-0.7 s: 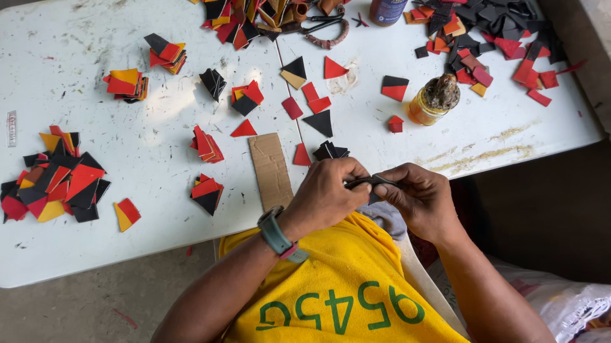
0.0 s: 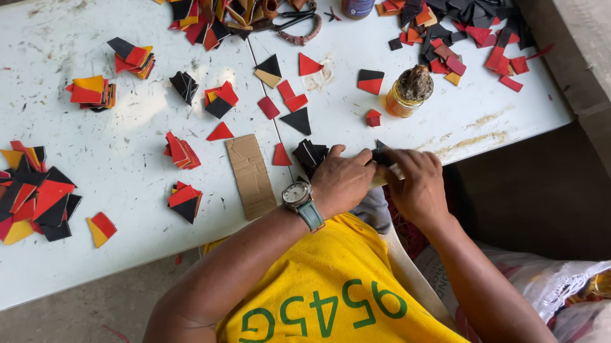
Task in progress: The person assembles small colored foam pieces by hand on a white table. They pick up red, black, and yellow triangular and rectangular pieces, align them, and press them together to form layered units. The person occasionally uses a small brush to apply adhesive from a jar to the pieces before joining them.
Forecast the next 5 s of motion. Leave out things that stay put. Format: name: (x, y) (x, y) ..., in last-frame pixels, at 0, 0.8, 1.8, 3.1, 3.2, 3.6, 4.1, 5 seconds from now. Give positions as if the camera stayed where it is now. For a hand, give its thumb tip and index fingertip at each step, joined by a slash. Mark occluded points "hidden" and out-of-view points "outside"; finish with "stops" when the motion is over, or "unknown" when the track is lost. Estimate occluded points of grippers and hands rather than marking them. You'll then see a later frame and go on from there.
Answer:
black and dark red foam piece: (381, 154) (382, 153) (381, 155) (398, 169) (410, 176) (36, 133) (26, 181) (26, 181)
left hand: (369, 178)/(371, 174) (364, 186)/(367, 178) (365, 185)/(372, 173) (383, 170)/(386, 169) (391, 173)/(398, 161) (59, 140)/(42, 130) (140, 188)/(125, 173) (174, 207)/(173, 195)
right hand: (385, 174)/(386, 150) (384, 177)/(379, 153) (380, 172)/(375, 148) (430, 176)/(437, 180) (440, 170)/(440, 172) (426, 155)/(426, 162) (278, 216)/(254, 168) (216, 228)/(195, 197)

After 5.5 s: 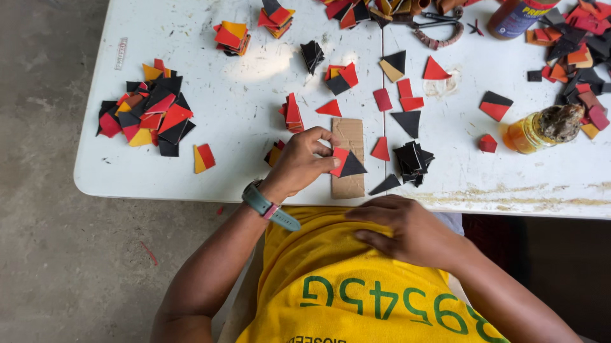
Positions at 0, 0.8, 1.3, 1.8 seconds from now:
left hand: (338, 161)/(338, 147) (351, 155)/(345, 151) stops
right hand: (360, 239)/(351, 214) (399, 228)/(388, 208) (393, 226)/(380, 203) (393, 227)/(382, 204)

